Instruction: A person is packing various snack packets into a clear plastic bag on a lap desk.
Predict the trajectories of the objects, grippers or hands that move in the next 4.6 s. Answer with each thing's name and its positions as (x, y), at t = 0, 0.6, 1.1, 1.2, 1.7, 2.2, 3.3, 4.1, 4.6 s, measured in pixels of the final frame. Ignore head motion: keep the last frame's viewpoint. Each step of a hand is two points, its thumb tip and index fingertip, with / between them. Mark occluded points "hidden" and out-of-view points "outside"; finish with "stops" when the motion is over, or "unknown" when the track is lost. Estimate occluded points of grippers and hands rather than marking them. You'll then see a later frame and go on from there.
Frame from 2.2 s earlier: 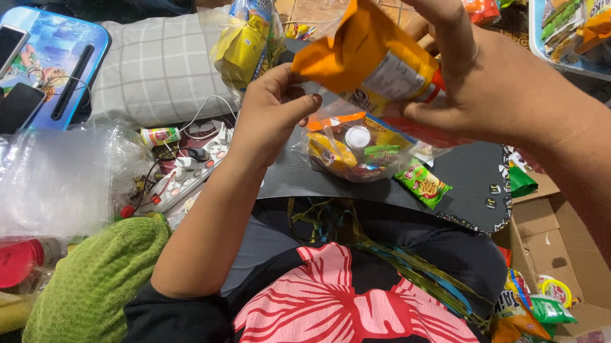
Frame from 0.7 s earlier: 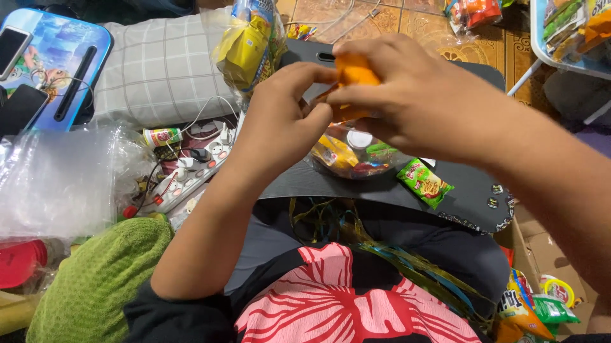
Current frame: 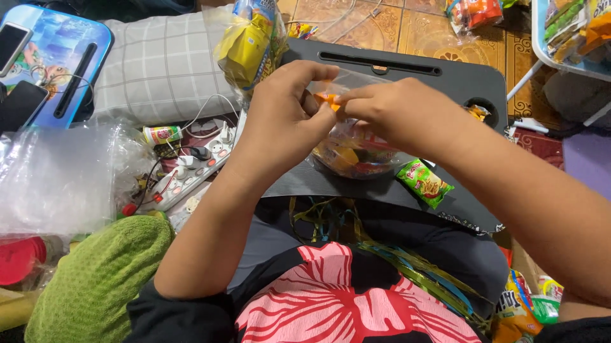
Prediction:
orange and red snack packet: (355, 116) (388, 131) (390, 127) (394, 130) (386, 161) (381, 159) (368, 143) (363, 166) (368, 169)
clear plastic bag of assorted snacks: (355, 141) (384, 138) (388, 135) (391, 136) (389, 144) (387, 142) (372, 131) (367, 166) (372, 165)
left hand: (327, 109)/(337, 76) (339, 105)/(356, 88) (476, 145)/(431, 165) (490, 141)/(414, 165) (503, 134)/(410, 163) (492, 161)/(419, 144) (319, 135)/(305, 93) (316, 153)/(309, 137) (315, 148)/(311, 146)
right hand: (364, 129)/(346, 120) (461, 154)/(447, 109) (469, 134)/(473, 132) (480, 127)/(482, 127) (480, 127)/(483, 136) (485, 126)/(483, 145) (445, 154)/(447, 130) (453, 162)/(462, 141) (474, 150)/(498, 139)

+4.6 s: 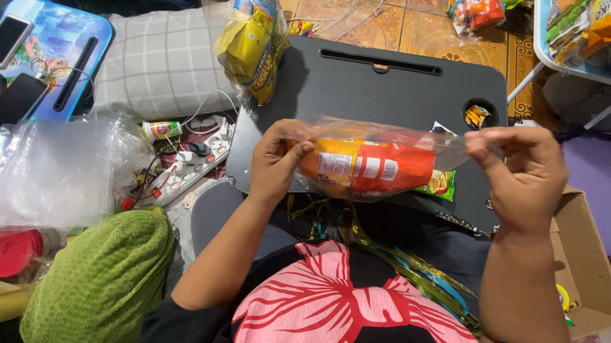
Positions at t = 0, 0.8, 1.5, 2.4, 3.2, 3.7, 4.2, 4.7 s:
clear plastic bag of assorted snacks: (367, 160) (363, 166) (363, 166) (353, 158) (368, 159) (363, 166) stops
left hand: (311, 143)/(306, 141) (359, 148)/(362, 143) (327, 207)/(272, 124) (336, 193)/(296, 142) (322, 167)/(315, 138) (321, 160)/(310, 155) (309, 157)/(315, 146) (291, 155)/(299, 149)
right hand: (470, 147)/(493, 137) (430, 145)/(431, 111) (399, 147)/(384, 146) (398, 202)/(394, 144) (414, 190)/(443, 122) (408, 173)/(415, 148) (428, 165)/(437, 153) (435, 168)/(441, 160)

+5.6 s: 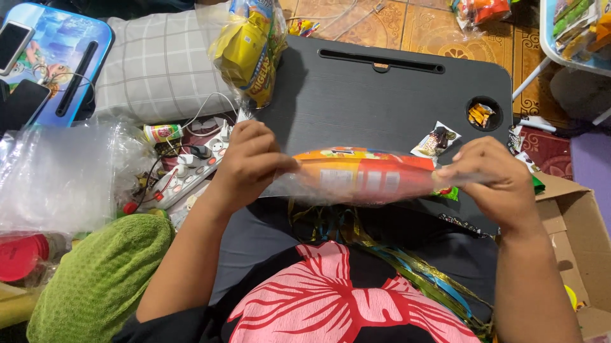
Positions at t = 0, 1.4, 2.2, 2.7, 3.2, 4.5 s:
left hand: (292, 163)/(296, 163) (289, 172)/(293, 168) (292, 159)/(290, 159) (290, 154)/(287, 159) (289, 157)/(289, 142) (276, 153)/(290, 158)
right hand: (450, 172)/(444, 173) (437, 191)/(439, 184) (446, 178)/(451, 166) (445, 178)/(449, 171) (445, 177)/(447, 171) (449, 180)/(442, 173)

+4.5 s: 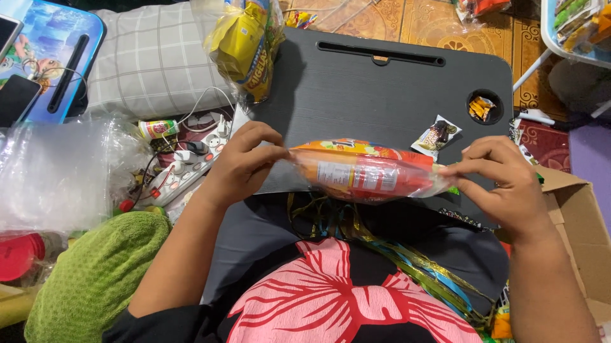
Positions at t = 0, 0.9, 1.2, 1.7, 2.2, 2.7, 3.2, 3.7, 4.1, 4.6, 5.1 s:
orange and red snack packet: (361, 169) (360, 168) (360, 167) (361, 167) (360, 167) (361, 168) (360, 168) (363, 162) (364, 139) (367, 140) (372, 141)
clear plastic bag of assorted snacks: (364, 171) (362, 171) (362, 171) (363, 170) (363, 169) (363, 169) (362, 170) (362, 164) (363, 143) (366, 143) (371, 142)
left hand: (275, 149)/(290, 154) (285, 156)/(285, 160) (287, 161)/(282, 163) (287, 158)/(291, 152) (286, 150)/(287, 149) (287, 148)/(287, 147) (287, 146)/(289, 142) (305, 109)/(302, 97) (349, 67)/(358, 62) (364, 72)/(359, 73) (386, 173)/(378, 88)
right hand: (451, 175)/(443, 168) (447, 184)/(441, 177) (450, 181)/(438, 177) (447, 186)/(440, 178) (447, 181)/(445, 171) (442, 180)/(447, 170) (440, 179)/(451, 168) (410, 212)/(422, 189) (385, 208)/(391, 197) (379, 208)/(386, 197) (369, 206)/(375, 195)

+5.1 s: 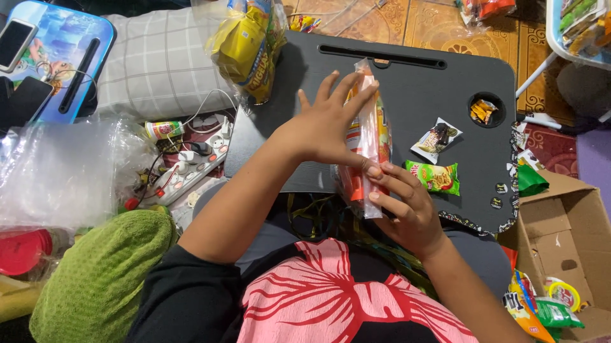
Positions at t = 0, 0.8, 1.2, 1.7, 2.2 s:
left hand: (380, 173)/(373, 88) (372, 181)/(381, 83) (353, 182)/(373, 128) (349, 168)/(372, 137) (342, 157)/(367, 140)
right hand: (363, 205)/(367, 194) (381, 150)/(362, 143) (397, 149)/(375, 136) (410, 152)/(423, 134) (409, 263)/(406, 251)

